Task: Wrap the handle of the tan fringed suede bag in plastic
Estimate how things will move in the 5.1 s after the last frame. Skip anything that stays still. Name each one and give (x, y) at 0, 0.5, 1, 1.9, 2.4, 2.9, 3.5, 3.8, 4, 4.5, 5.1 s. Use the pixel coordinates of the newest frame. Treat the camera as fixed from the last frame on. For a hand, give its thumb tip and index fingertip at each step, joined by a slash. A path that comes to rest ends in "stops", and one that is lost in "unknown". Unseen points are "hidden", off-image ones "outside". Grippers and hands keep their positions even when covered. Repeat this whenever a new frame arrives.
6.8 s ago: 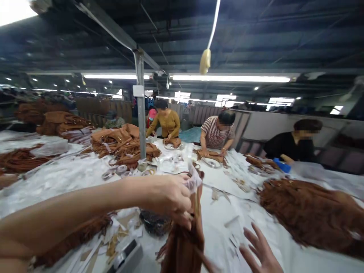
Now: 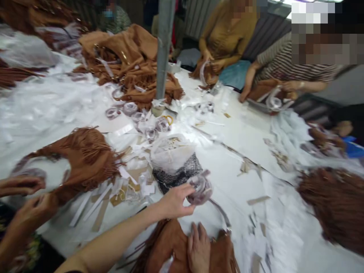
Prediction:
coiled strap in plastic wrap: (200, 190) (213, 217) (207, 213) (203, 199) (206, 200) (209, 201) (208, 199) (208, 197) (208, 197) (204, 196) (203, 197)
left hand: (192, 206)/(194, 201) (202, 211)/(211, 211) (198, 181)/(196, 174) (181, 203)/(189, 196) (197, 201)/(196, 190) (207, 195)/(207, 193) (205, 193)/(207, 189) (204, 192)/(204, 190) (203, 186)/(201, 189) (167, 188)/(168, 190) (152, 167)/(147, 170)
right hand: (191, 238)/(192, 228) (229, 240)/(227, 230) (211, 211)/(210, 209) (207, 198)/(206, 196) (208, 198)/(207, 195) (220, 192)/(219, 189) (208, 192)/(206, 185) (207, 191)/(209, 186) (207, 192)/(208, 189) stops

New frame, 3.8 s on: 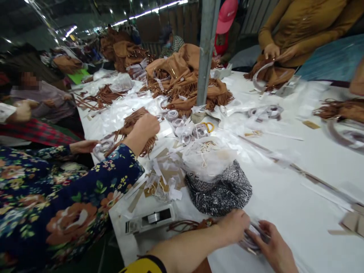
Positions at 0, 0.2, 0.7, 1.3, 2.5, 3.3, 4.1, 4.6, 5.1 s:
coiled strap in plastic wrap: (252, 238) (250, 236) (244, 232) (242, 234) (253, 250) (253, 250) (253, 250) (252, 247) (253, 252)
cardboard strip: hidden hidden hidden hidden (188, 198) (177, 213) (271, 271) (259, 266) (256, 262)
left hand: (245, 228)/(246, 225) (243, 217)/(241, 220) (191, 200)/(192, 203) (181, 174)/(176, 175) (189, 191)/(183, 197) (185, 216)/(182, 218) (210, 200)/(209, 191) (248, 235)/(249, 232) (251, 236)/(252, 235)
right hand: (250, 228)/(257, 222) (250, 229)/(254, 226) (250, 228)/(249, 224) (251, 231)/(249, 226) (226, 228)/(221, 218) (176, 225)/(176, 221) outside outside (254, 268)/outside

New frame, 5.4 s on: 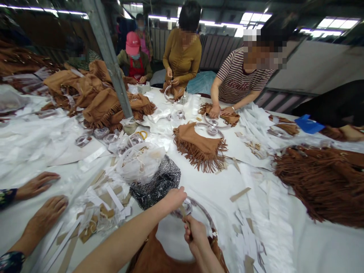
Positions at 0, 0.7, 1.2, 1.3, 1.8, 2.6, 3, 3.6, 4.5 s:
cardboard strip: (184, 212) (185, 212) (182, 199) (182, 200) (184, 199) (186, 200) (186, 200) (185, 197) (185, 196)
left hand: (181, 199)/(182, 198) (182, 202)/(183, 197) (181, 201)/(181, 198) (181, 202)/(182, 198) (183, 192)/(181, 188) (183, 192)/(185, 192) (184, 193)/(185, 194) (185, 199)/(186, 186) (183, 189)/(185, 192)
right hand: (185, 215)/(184, 219) (184, 208)/(182, 217) (182, 212)/(182, 205) (185, 210)/(183, 204) (188, 201)/(185, 199) (190, 200)/(185, 196) (190, 197)/(184, 194) (188, 193)/(185, 193) (187, 202)/(184, 194)

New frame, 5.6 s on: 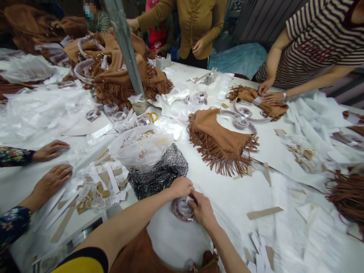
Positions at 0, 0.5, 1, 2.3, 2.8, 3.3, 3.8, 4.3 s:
left hand: (189, 188)/(191, 191) (188, 201)/(193, 197) (185, 199)/(189, 202) (187, 202)/(186, 195) stops
right hand: (191, 200)/(187, 194) (191, 199)/(189, 197) (192, 204)/(187, 197) (193, 200)/(194, 194) (191, 199)/(190, 197) outside/(169, 266) outside (182, 218)/(183, 210)

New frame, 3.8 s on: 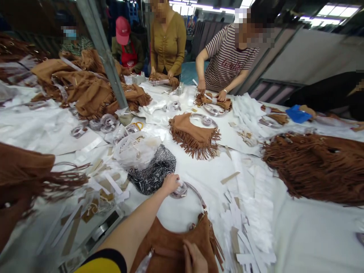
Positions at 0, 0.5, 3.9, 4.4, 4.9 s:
right hand: (185, 241)/(181, 234) (179, 194)/(179, 189) unknown

